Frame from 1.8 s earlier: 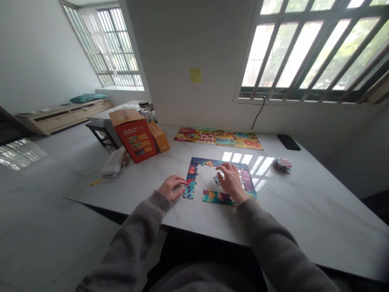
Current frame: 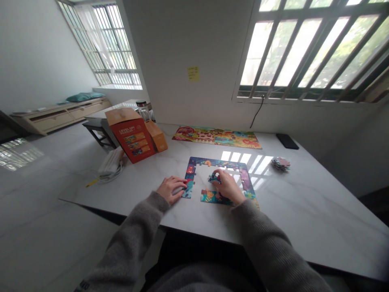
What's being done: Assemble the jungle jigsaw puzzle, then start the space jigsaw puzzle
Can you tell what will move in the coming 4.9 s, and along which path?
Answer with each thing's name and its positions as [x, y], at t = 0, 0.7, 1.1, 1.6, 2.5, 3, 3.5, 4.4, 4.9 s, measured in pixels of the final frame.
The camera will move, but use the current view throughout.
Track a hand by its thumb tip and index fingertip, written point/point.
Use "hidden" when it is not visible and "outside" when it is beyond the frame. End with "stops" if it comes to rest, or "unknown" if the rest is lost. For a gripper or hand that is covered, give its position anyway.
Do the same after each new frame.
teal edge puzzle piece: [214, 178] [196, 192] [197, 195] stops
left hand: [182, 191]/[187, 189] [183, 193]/[187, 190] [188, 192]/[191, 191] [194, 198]/[199, 194] [187, 197]/[190, 195] [185, 196]/[190, 191] [191, 200]/[195, 184] [186, 200]/[191, 194] [185, 202]/[191, 194]
right hand: [216, 180]/[214, 174] [198, 188]/[195, 188] [211, 187]/[205, 188] [210, 206]/[202, 200] [210, 207]/[201, 201] [210, 207]/[201, 201] [211, 207]/[202, 202] [210, 209]/[199, 199] [210, 209]/[199, 199]

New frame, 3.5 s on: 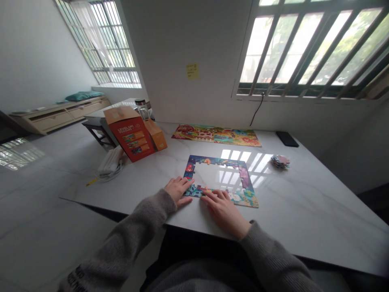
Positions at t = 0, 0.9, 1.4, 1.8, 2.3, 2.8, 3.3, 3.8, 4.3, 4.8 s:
left hand: [191, 198]/[194, 183] [185, 198]/[191, 192] [185, 200]/[191, 192] [190, 208]/[196, 194] [196, 194]/[198, 179] [191, 185]/[190, 170] [192, 186]/[189, 170] [189, 177]/[188, 167] [197, 165]/[200, 164] [199, 170]/[203, 171]
right hand: [210, 205]/[201, 200] [209, 207]/[198, 197] [209, 207]/[198, 197] [210, 207]/[199, 198] [209, 208]/[200, 199] [210, 207]/[202, 201] [238, 185]/[238, 173] [237, 186]/[238, 174] [240, 183]/[239, 172] [274, 160]/[279, 154]

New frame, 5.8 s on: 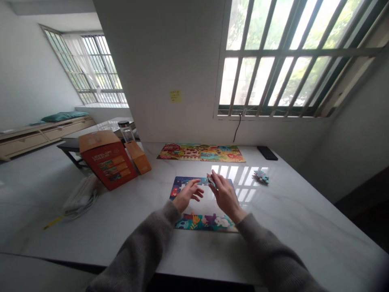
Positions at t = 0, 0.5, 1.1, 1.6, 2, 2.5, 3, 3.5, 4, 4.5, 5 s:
small stack of puzzle pieces: [211, 180] [197, 185] [191, 186] [200, 190] [203, 191] [224, 179] [251, 193] stops
dark blue puzzle piece: hidden hidden hidden hidden hidden [196, 187] [198, 189] [200, 186] [205, 193] [203, 192] [199, 196]
left hand: [198, 184]/[202, 184] [203, 186]/[204, 181] [195, 181]/[197, 181] [201, 188]/[203, 189] [201, 188]/[204, 189] [195, 182]/[197, 186] [198, 188]/[193, 187] [200, 189]/[195, 189] [196, 184]/[197, 188] [201, 189]/[196, 193] [199, 186]/[194, 191]
right hand: [213, 185]/[211, 169] [207, 191]/[207, 186] [210, 187]/[212, 187] [207, 189]/[209, 187] [208, 189]/[207, 190] [228, 177]/[227, 174] [246, 189]/[249, 187] [223, 185]/[220, 176] [210, 191]/[207, 186] [209, 193]/[208, 187] [206, 198]/[208, 199]

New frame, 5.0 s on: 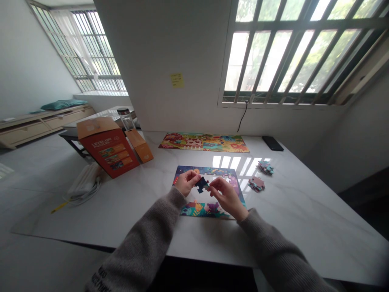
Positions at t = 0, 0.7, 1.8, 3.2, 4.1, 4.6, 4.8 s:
left hand: [202, 175]/[198, 180] [197, 171]/[198, 176] [187, 168]/[187, 170] [181, 188]/[180, 191] [181, 188]/[180, 191] [182, 188]/[181, 190] [187, 188]/[187, 190]
right hand: [209, 187]/[211, 188] [209, 186]/[209, 176] [208, 192]/[206, 177] [206, 195]/[204, 192] [255, 185]/[257, 184] [257, 185]/[259, 173] [259, 182]/[257, 172]

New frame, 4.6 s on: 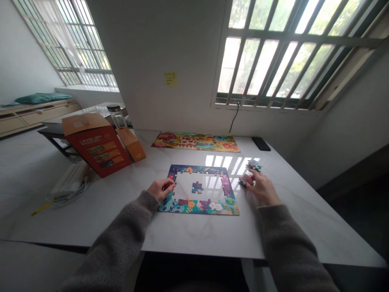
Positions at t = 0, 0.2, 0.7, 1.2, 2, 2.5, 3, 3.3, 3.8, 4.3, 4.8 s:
reddish-brown puzzle piece: hidden [240, 182] [238, 183] [241, 181] [197, 173] [202, 177] [201, 182] [201, 181] [191, 186] [197, 184] [199, 184]
left hand: [175, 186]/[175, 188] [180, 186]/[180, 188] [229, 186]/[230, 184] [240, 188]/[242, 179] [198, 177]/[194, 177] [199, 180]/[197, 186] [192, 174]/[193, 182] [197, 179]/[192, 182] [194, 173]/[189, 181] [192, 172]/[191, 183] [195, 175]/[191, 186]
right hand: [247, 182]/[249, 172] [249, 180]/[247, 170] [241, 184]/[244, 176] [243, 182]/[243, 177] [229, 176]/[225, 173] [208, 177]/[205, 174] [209, 179]/[204, 177] [207, 181]/[205, 178] [199, 188]/[199, 184] [202, 184]/[202, 179] [203, 183]/[202, 180]

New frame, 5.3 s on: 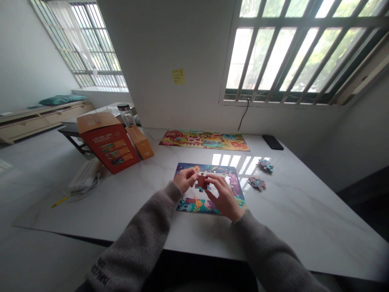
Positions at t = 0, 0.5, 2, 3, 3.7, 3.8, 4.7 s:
reddish-brown puzzle piece: [202, 182] [200, 182] [188, 181] [189, 185] [185, 190] stops
left hand: [200, 174]/[195, 179] [176, 179]/[179, 179] [178, 183]/[182, 184] [178, 186]/[180, 184] stops
right hand: [208, 190]/[204, 180] [205, 188]/[202, 185] [191, 186]/[187, 184] [195, 189]/[191, 185] [190, 197]/[184, 193] [190, 197]/[185, 194] [189, 201]/[182, 197]

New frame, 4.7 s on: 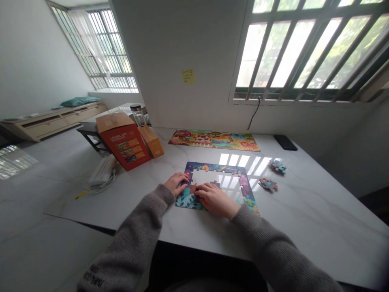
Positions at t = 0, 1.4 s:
right hand: [199, 199]/[192, 195] [277, 171]/[279, 166]

